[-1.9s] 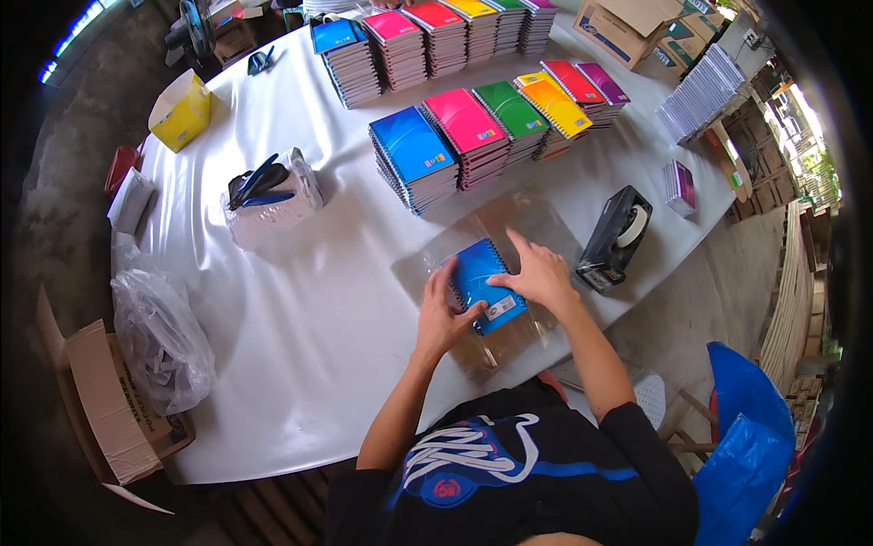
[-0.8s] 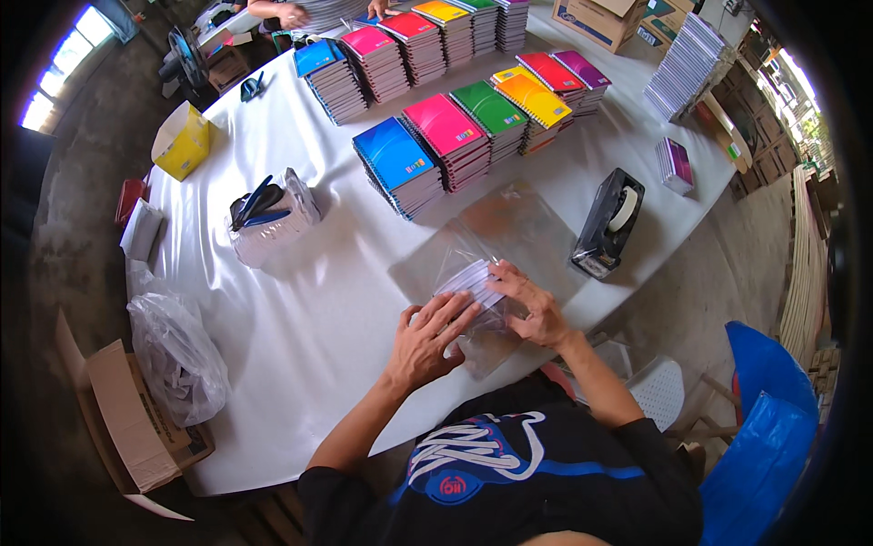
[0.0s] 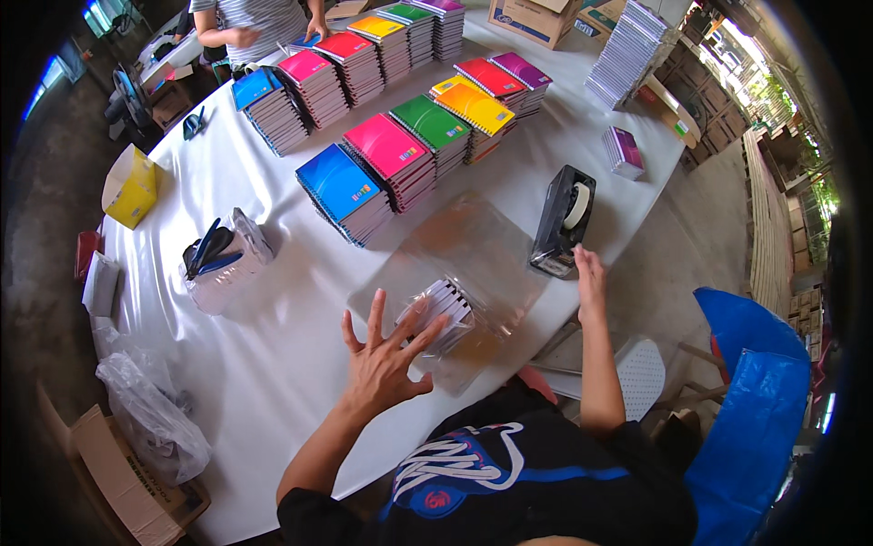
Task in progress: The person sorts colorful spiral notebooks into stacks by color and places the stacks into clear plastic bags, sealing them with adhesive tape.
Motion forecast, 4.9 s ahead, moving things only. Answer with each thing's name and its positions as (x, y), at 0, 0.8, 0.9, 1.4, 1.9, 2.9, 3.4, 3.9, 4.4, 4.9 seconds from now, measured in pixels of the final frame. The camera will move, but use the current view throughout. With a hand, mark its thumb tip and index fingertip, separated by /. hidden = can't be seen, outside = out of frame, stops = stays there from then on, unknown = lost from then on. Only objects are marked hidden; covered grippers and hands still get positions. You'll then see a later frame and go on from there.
right hand: (571, 250)/(572, 247) (497, 275)/(482, 244) (452, 299)/(411, 237) (488, 320)/(454, 293) (440, 312)/(431, 261) (436, 303)/(429, 290) (468, 328)/(456, 317) (573, 233)/(562, 238) (574, 292)/(579, 291) (447, 325)/(456, 348)

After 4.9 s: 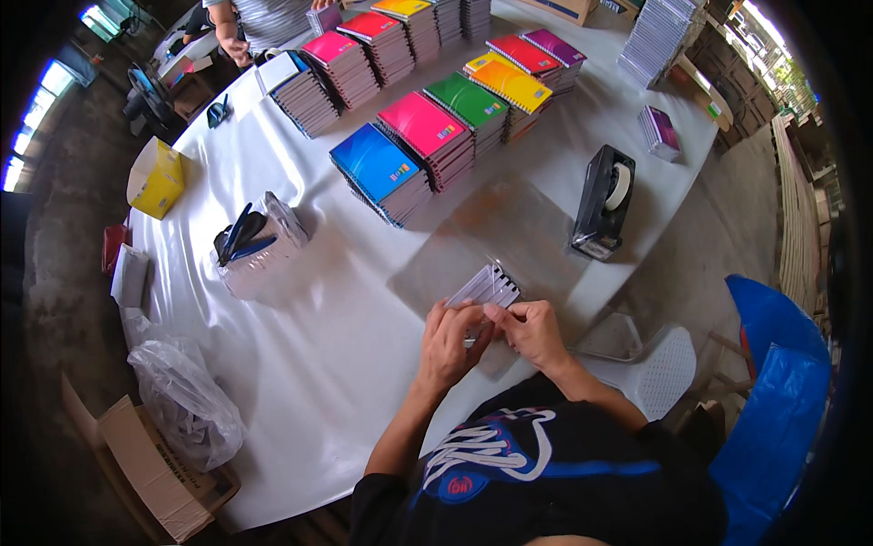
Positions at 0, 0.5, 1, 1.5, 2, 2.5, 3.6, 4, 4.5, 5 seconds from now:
plastic-wrapped notebook bundle: (483, 296) (495, 280) (484, 312) (479, 313) (488, 321) (484, 309) (487, 305) (483, 305) stops
left hand: (484, 326)/(479, 310) (505, 302)/(488, 229) (498, 341)/(451, 295) (488, 385)/(448, 337) (470, 372)/(482, 320) (456, 370)/(505, 328) (473, 366)/(501, 325) (491, 311)/(473, 283) (490, 318)/(431, 263) (479, 310)/(459, 283)
right hand: (488, 308)/(497, 331) (475, 394)/(458, 379) (513, 340)/(497, 284) (516, 357)/(503, 321) (520, 348)/(488, 334) (614, 220)/(604, 223) (518, 330)/(490, 303) (513, 316)/(516, 228) (499, 292)/(478, 264) (482, 291)/(463, 244)

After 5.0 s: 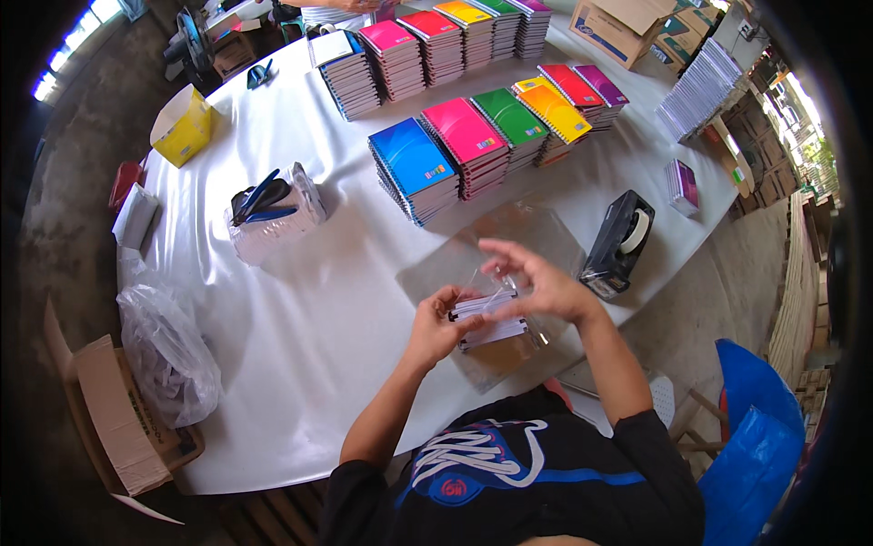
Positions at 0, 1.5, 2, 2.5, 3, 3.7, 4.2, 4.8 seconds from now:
plastic-wrapped notebook bundle: (488, 318) (501, 317) (495, 320) (497, 324) (520, 332) (705, 204) (674, 162) (691, 161)
left hand: (486, 320)/(471, 291) (490, 345)/(499, 332) (492, 346)/(500, 334) (491, 353)/(492, 331) (521, 364)/(524, 320) (562, 244)/(556, 224) (462, 244)/(432, 233) (402, 164)/(373, 170)
right hand: (496, 302)/(486, 254) (628, 259)/(615, 263) (605, 316)/(606, 317) (499, 339)/(497, 364) (564, 320)/(533, 319) (724, 241)/(722, 191) (691, 179)/(688, 167) (459, 171)/(464, 148)

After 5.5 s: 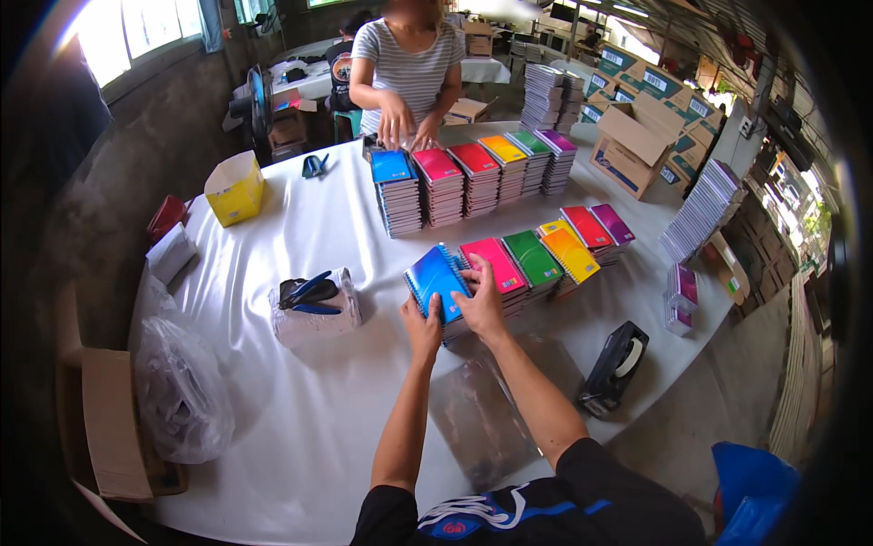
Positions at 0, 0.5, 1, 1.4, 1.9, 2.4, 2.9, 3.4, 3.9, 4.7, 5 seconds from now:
blue spiral notebooks: (436, 283) (413, 291) (408, 299) (452, 314) (482, 319) hidden hidden hidden hidden hidden hidden
pink spiral notebooks: (494, 263) (486, 261) (486, 259) (495, 235) (481, 212) (490, 246) (437, 317) (447, 318) (464, 322) hidden hidden
green spiral notebooks: (532, 258) (532, 258) (532, 258) (532, 258) (532, 258) (532, 258) (532, 258) (532, 258) (527, 248) (484, 323) (492, 317)
left hand: (434, 295)/(412, 287) (404, 295)/(402, 289) (395, 304)/(401, 297) (443, 313)/(438, 308) (460, 312)/(463, 303) (453, 253)/(477, 241) (428, 324)/(423, 311) (441, 325)/(430, 311) (458, 325)/(447, 313) (488, 335)/(481, 324) (496, 328)/(488, 320)
right hand: (450, 294)/(468, 256) (473, 289)/(472, 256) (512, 285)/(492, 269) (514, 231)/(510, 220) (509, 235)/(501, 196) (513, 280)/(492, 254) (533, 295)/(517, 280) (546, 283)/(528, 262) (555, 264)/(542, 247) (589, 274)/(569, 249) (579, 271)/(570, 254)

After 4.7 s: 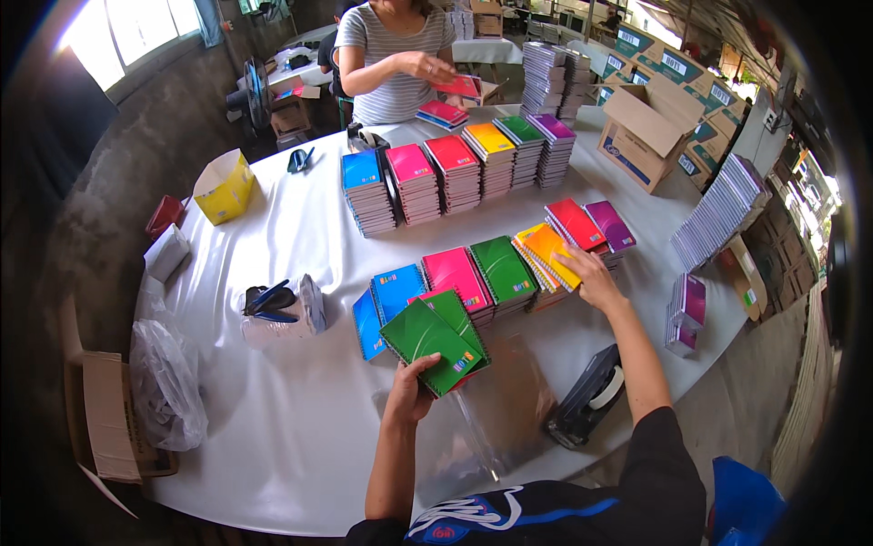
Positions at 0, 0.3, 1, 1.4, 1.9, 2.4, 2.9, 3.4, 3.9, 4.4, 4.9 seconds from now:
blue spiral notebooks: hidden hidden hidden hidden hidden hidden hidden (469, 450) (479, 455) (461, 416) (463, 415)
green spiral notebooks: (434, 341) (444, 335) (464, 329) (520, 346) (523, 346) (443, 318) hidden hidden hidden hidden hidden
yellow spiral notebooks: (554, 255) (549, 253) (540, 233) (475, 347) (480, 347) (479, 351) hidden hidden hidden hidden hidden
purple spiral notebooks: (610, 225) (610, 225) (610, 225) (610, 225) (601, 223) (542, 283) (444, 463) (458, 426) hidden hidden hidden
left hand: (436, 355)/(437, 339) (447, 348)/(445, 334) (444, 331)/(460, 320) (464, 361)/(480, 338) (469, 363)/(484, 343) (450, 360)/(474, 339) (413, 447)/(427, 420) (469, 476)/(422, 412) (489, 452)/(445, 420) (458, 421)/(414, 409) (442, 448)/(421, 431)
right hand: (577, 282)/(553, 254) (565, 278)/(555, 259) (555, 265)/(554, 242) (562, 332)/(540, 274) (612, 242)/(604, 219) (561, 314)/(551, 281) (474, 453)/(453, 455) (477, 465)/(475, 394) (481, 454)/(473, 418) (470, 418)/(467, 392) (470, 416)/(464, 399)

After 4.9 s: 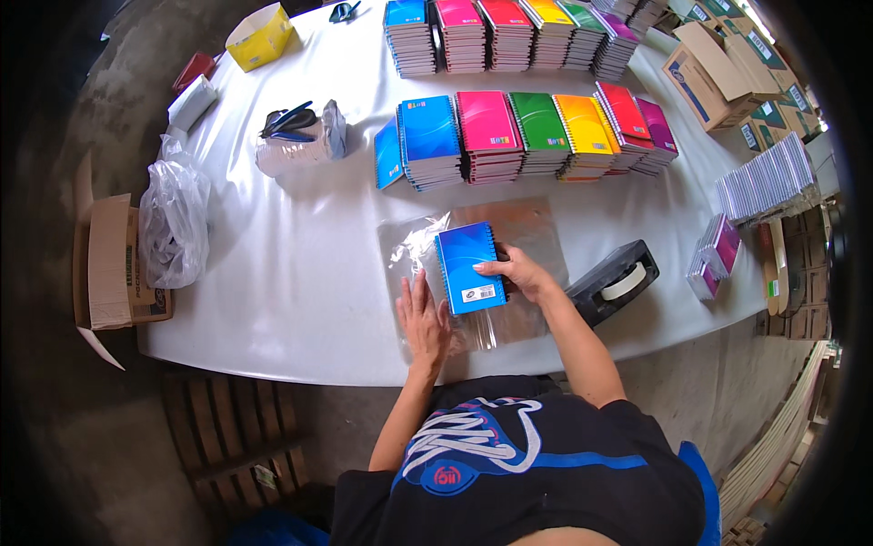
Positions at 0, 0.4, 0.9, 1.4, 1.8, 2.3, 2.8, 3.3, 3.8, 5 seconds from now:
left hand: (441, 303)/(424, 277) (440, 299)/(429, 250) (474, 302)/(456, 233) (457, 301)/(458, 258) stops
right hand: (478, 268)/(476, 253) (475, 270)/(475, 253) (471, 272)/(504, 234) (519, 294)/(546, 275) (514, 273)/(525, 263) (533, 260)/(542, 256) (542, 262)/(549, 242) (492, 268)/(491, 264) (476, 249)/(489, 215) (472, 278)/(446, 262)

